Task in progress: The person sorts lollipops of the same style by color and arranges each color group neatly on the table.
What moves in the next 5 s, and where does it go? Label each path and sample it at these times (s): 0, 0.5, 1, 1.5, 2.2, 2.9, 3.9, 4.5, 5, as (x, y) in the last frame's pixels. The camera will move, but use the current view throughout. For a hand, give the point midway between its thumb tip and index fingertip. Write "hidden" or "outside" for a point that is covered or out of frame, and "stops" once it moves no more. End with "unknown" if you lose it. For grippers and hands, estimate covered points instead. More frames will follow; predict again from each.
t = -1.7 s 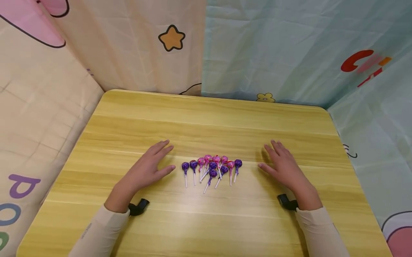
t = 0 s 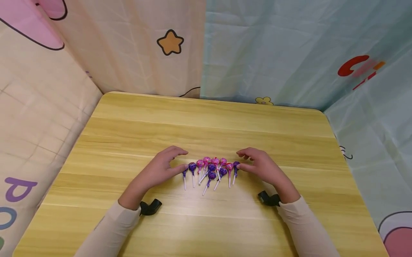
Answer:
left hand: (186, 161) (191, 159) (195, 160) (198, 161) (201, 164) (201, 165) (203, 168) (202, 167) (202, 163)
right hand: (236, 161) (236, 161) (233, 162) (228, 164) (227, 166) (226, 167) (229, 170) stops

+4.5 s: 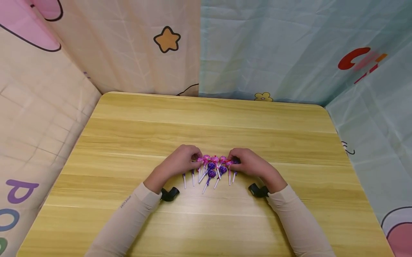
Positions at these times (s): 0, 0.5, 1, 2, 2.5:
pink lollipop: (200, 163) (200, 160) (198, 152) (193, 128) (192, 125)
left hand: (200, 163) (200, 159) (198, 151) (192, 125) (193, 123)

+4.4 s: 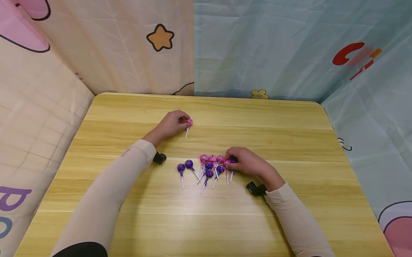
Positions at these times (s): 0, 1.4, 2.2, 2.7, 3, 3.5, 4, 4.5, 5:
pink lollipop: (227, 166) (228, 163) (228, 161) (226, 157) (225, 154) (222, 149) (218, 139) (210, 129) (200, 124)
left hand: (188, 122) (187, 121) (200, 145) (207, 158) (207, 158) (205, 159) stops

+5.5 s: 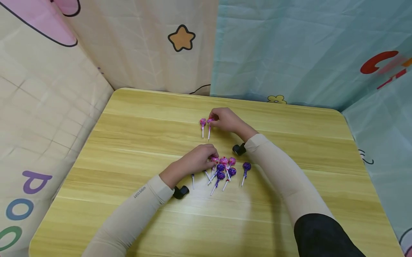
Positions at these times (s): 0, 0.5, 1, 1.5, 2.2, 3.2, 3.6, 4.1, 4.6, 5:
pink lollipop: (215, 161) (215, 161) (215, 162) (215, 162) (214, 160) (214, 155) (213, 150) (214, 143) (217, 135) (219, 129)
left hand: (216, 163) (216, 162) (215, 163) (215, 163) (214, 161) (214, 155) (213, 149) (213, 142) (217, 134) (218, 128)
right hand: (208, 122) (208, 123) (207, 123) (208, 123) (209, 120) (216, 124) (221, 130) (227, 143) (230, 152) (229, 156)

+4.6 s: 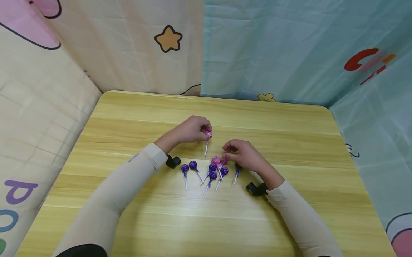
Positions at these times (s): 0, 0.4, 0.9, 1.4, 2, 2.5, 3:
pink lollipop: (209, 137) (210, 131) (210, 125) stops
left hand: (208, 136) (209, 130) (210, 123) stops

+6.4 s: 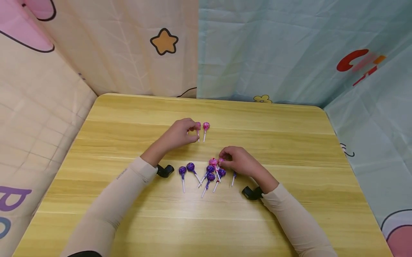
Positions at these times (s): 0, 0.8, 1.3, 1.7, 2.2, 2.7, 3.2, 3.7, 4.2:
pink lollipop: (221, 162) (221, 162) (221, 162) (224, 160) (224, 157) (224, 153) (223, 145) (221, 138) (220, 132)
left hand: (197, 135) (210, 157) (214, 161) (215, 162) stops
right hand: (218, 162) (218, 162) (218, 163) (220, 159) (221, 155) (221, 152) (220, 143) (218, 135) (217, 129)

